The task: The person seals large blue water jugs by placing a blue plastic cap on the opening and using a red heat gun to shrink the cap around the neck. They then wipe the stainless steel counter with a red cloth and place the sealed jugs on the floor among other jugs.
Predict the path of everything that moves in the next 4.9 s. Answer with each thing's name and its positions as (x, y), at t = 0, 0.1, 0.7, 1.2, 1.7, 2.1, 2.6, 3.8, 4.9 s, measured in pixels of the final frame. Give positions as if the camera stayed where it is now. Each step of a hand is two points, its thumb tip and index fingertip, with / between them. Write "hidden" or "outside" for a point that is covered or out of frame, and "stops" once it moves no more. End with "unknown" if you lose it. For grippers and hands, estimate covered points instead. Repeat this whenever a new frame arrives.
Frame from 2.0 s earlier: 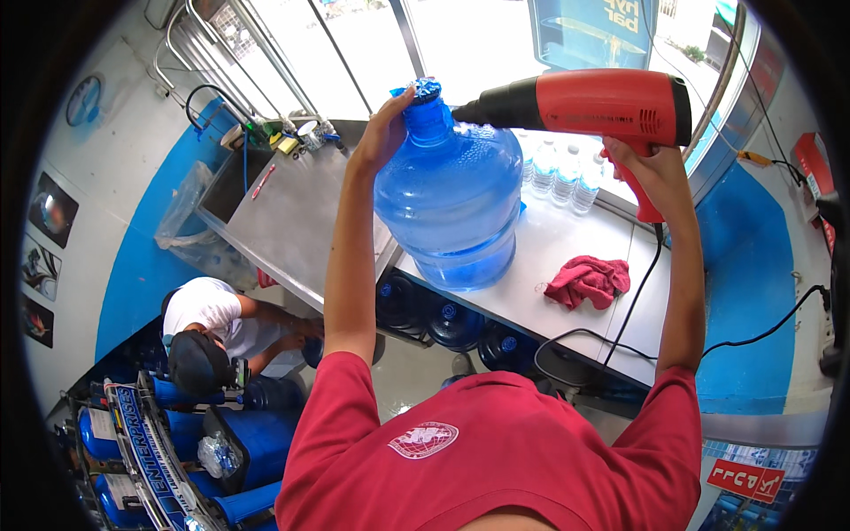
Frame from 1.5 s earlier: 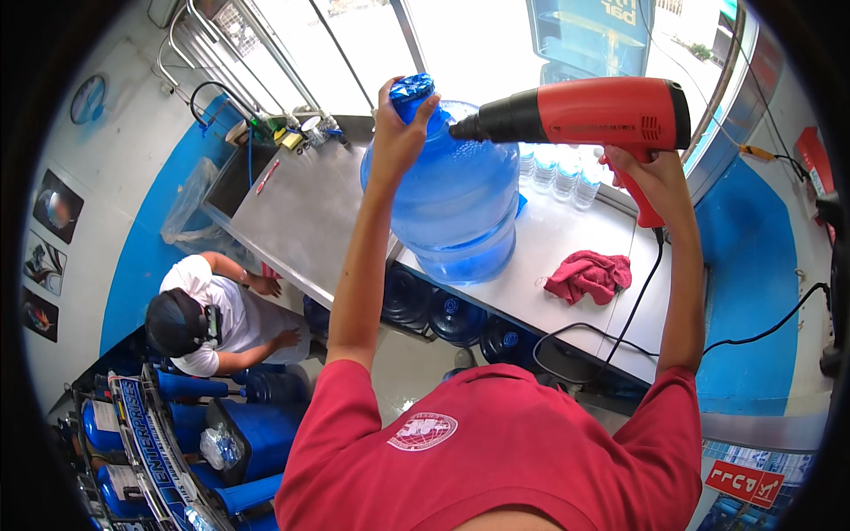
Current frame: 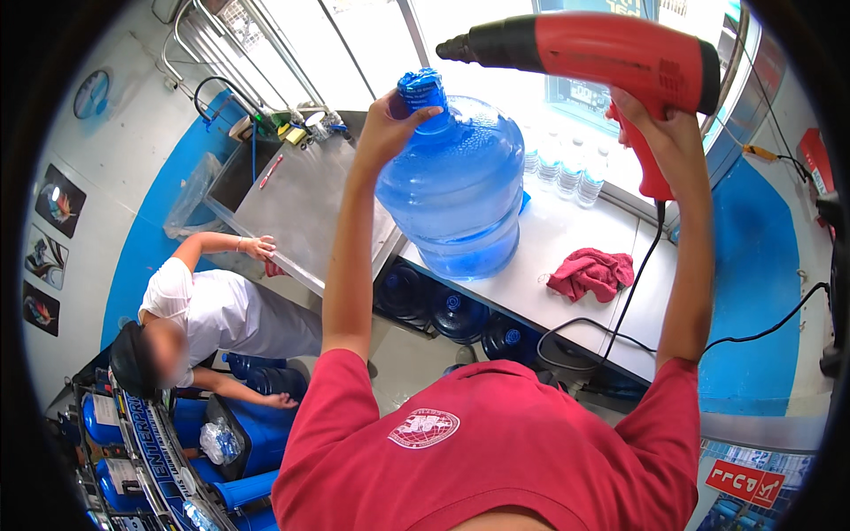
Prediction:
red heat gun: (604, 56) (590, 47) (552, 9) (605, 68) (593, 123) (617, 107) (617, 3) (570, 2) (600, 168)
left hand: (441, 112)/(430, 95) (444, 112)/(429, 94) (421, 101)/(425, 83) (417, 90)/(417, 69) (427, 96)/(420, 77) (431, 97)/(421, 84) (439, 98)/(430, 89) (436, 108)/(438, 88) (447, 126)/(446, 95)
right hand: (617, 104)/(618, 91) (614, 88)/(617, 75) (588, 11)/(604, 14) (608, 110)/(616, 98) (595, 157)/(601, 142) (620, 151)/(621, 140) (647, 38)/(653, 39) outside (603, 209)/(601, 202)

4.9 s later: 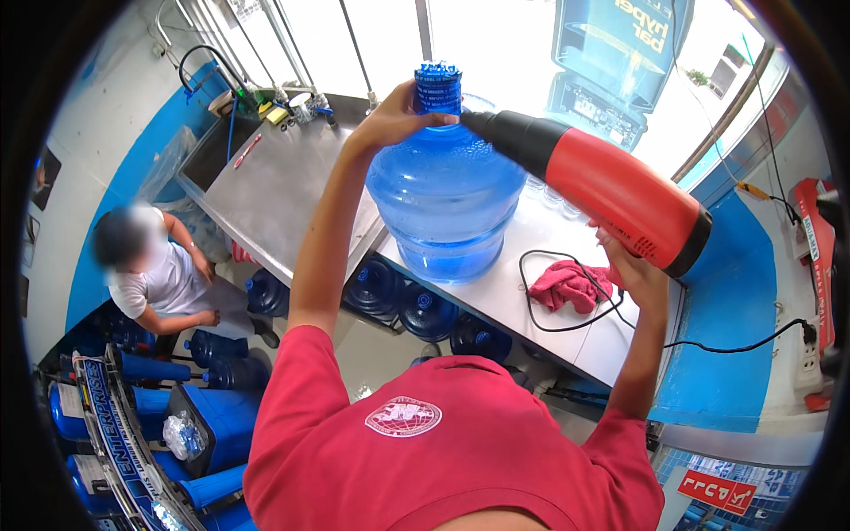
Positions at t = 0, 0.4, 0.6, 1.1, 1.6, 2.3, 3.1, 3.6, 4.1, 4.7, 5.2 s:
large blue water jug: (446, 190) (444, 187) (441, 189) (445, 187) (444, 188) (440, 196) (457, 192) (449, 221) (460, 222) (457, 204) (461, 172)
red heat gun: (608, 190) (618, 184) (597, 191) (611, 188) (609, 199) (576, 230) (767, 290) (641, 300) (638, 293) (640, 298) (644, 298)
left hand: (453, 123)/(455, 90) (423, 130)/(423, 74) (419, 96)/(435, 58) (444, 83)/(435, 60) (434, 91)/(430, 57) (438, 59)/(457, 73) (437, 47)/(457, 70) (468, 85)/(470, 73) (461, 76)/(456, 65) (462, 77)/(459, 66) (512, 80)/(487, 85)
right hand: (606, 230)/(604, 222) (599, 236)/(597, 229) (595, 235)/(592, 228) (588, 239)/(592, 227) (592, 249)/(592, 239) (569, 266)/(569, 257) (781, 309)/(799, 268) (654, 316)/(660, 289) (643, 312)/(655, 286) (637, 320)/(656, 293) (657, 293)/(671, 279)

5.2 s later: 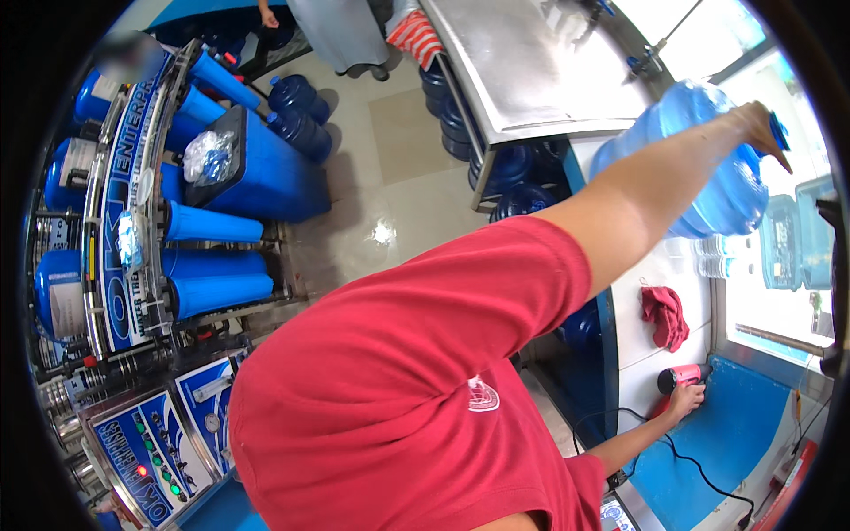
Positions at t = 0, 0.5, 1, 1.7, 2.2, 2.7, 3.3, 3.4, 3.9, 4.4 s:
large blue water jug: (691, 166) (677, 179) (654, 206) (617, 219) (448, 263) (334, 244) (330, 187) (336, 184) (345, 187) (347, 184)
left hand: (780, 170)/(759, 147) (768, 178)/(762, 153) (741, 244)/(748, 191) (621, 252)/(617, 207) (372, 249)/(355, 231) (300, 208)/(289, 201) (285, 141)/(277, 137) (302, 141)/(294, 137) (324, 163)/(314, 162) (329, 150)/(321, 147)
right hand: (687, 384)/(702, 386) (676, 246)/(665, 236) (673, 258)/(662, 249) (714, 252)/(700, 242) (524, 251)/(509, 256) (410, 227)/(396, 235) (415, 181)/(404, 190) (412, 176)/(403, 184) (399, 174)/(396, 184) (400, 182)/(393, 190)

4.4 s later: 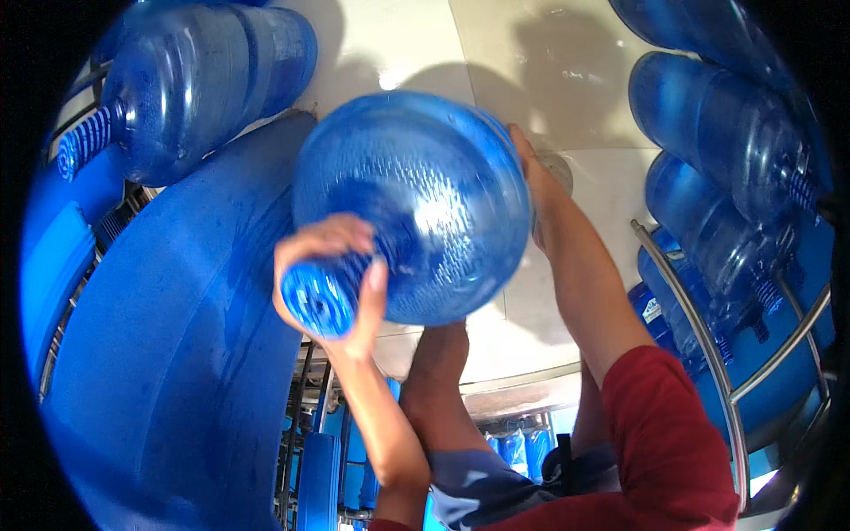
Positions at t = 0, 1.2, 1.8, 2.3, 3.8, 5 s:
large blue water jug: (412, 210) (458, 265) (448, 277) (448, 277) (410, 291) (383, 293)
left hand: (389, 261)/(335, 244) (408, 270)/(391, 230) (427, 343)/(386, 293) (369, 414)/(332, 369) (444, 335)/(408, 343) (398, 371)/(376, 360)
right hand: (498, 122)/(478, 130) (494, 336)/(492, 329) (519, 417)/(513, 413) (580, 415)/(576, 403) (364, 254)/(375, 210) (445, 316)/(424, 309)

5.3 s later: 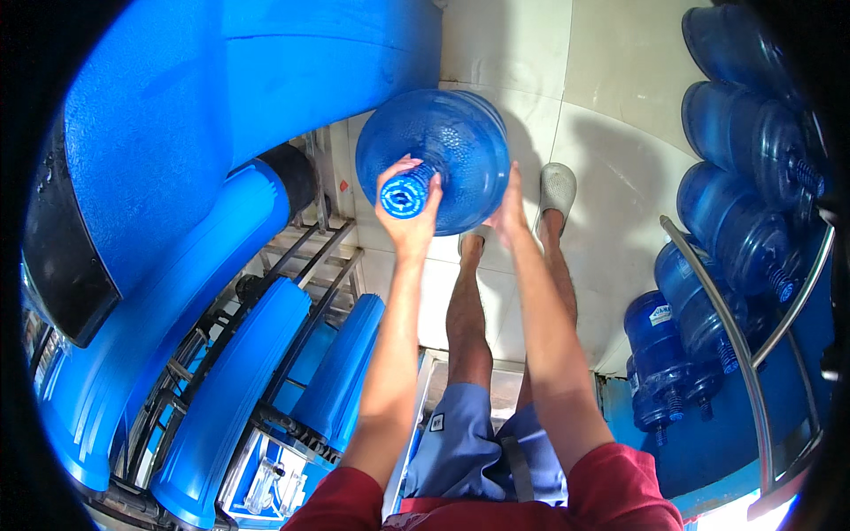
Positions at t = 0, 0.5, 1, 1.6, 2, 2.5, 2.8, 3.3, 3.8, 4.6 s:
large blue water jug: (433, 159) (424, 166) (449, 173) stops
red cloth: (691, 509) (691, 509) (691, 509) (691, 509) (691, 485) (708, 486) (787, 437) (722, 489) (759, 464) (753, 470)
loose blue plastic cap seal: (754, 487) (754, 487) (754, 487) (754, 487) (754, 487) (765, 476) (764, 484) outside (746, 530) (788, 446)
left hand: (440, 179)/(415, 166) (429, 197)/(405, 169) (420, 282)/(404, 258) (741, 397)/(741, 376) (737, 486)/(744, 477) (767, 463)/(769, 464) (775, 476)/(781, 467) (675, 528)/(689, 515) (748, 526)/(765, 512) (803, 435)/(803, 431)
right hand: (519, 170)/(490, 175) (499, 198)/(486, 196) (600, 396)/(600, 384) (665, 488)/(671, 481) (706, 472)/(696, 482) (718, 469)/(717, 479) (783, 437)/(791, 435) (725, 481)/(733, 482) (758, 461)/(771, 462) (748, 465)/(762, 462)

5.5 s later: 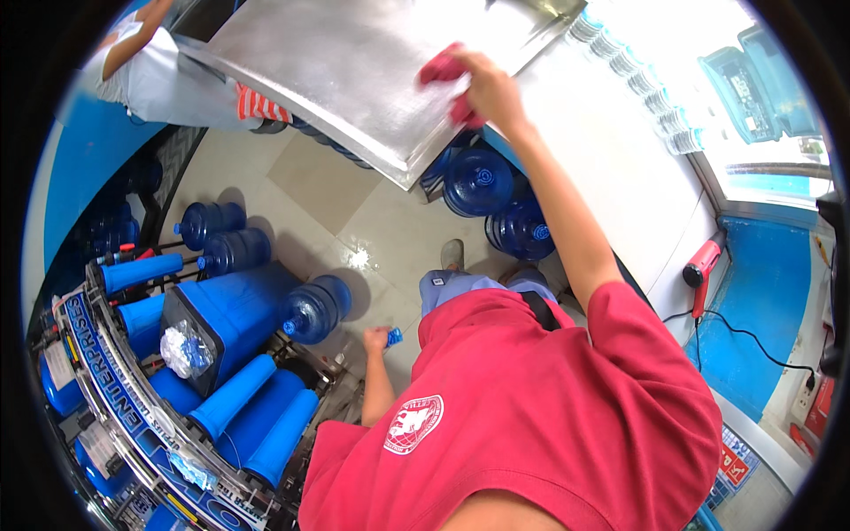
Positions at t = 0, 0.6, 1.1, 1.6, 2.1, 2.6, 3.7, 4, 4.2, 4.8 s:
red cloth: (454, 82) (550, 158) (661, 240) (583, 108) (540, 111) (599, 106) (602, 178) (673, 229) (684, 223) (789, 188)
loose blue plastic cap seal: (393, 337) (393, 268) (476, 176) (497, 191) (469, 187) (462, 193) (633, 143) (643, 197) stops
left hand: (386, 327)/(387, 327) (387, 252)/(386, 253) (483, 153)/(481, 147) (502, 169)/(497, 149) (465, 168)/(453, 161) (469, 174)/(459, 176) (635, 146)/(638, 135) (647, 196)/(654, 189) (642, 201)/(653, 190) (538, 129)/(544, 107)
right hand: (468, 93)/(444, 76) (569, 153)/(569, 139) (651, 232)/(669, 228) (574, 123)/(580, 104) (548, 129)/(538, 110) (605, 109)/(603, 90) (599, 203)/(603, 182) (671, 238)/(686, 229) (673, 236)/(685, 223) (794, 187)/(804, 203)

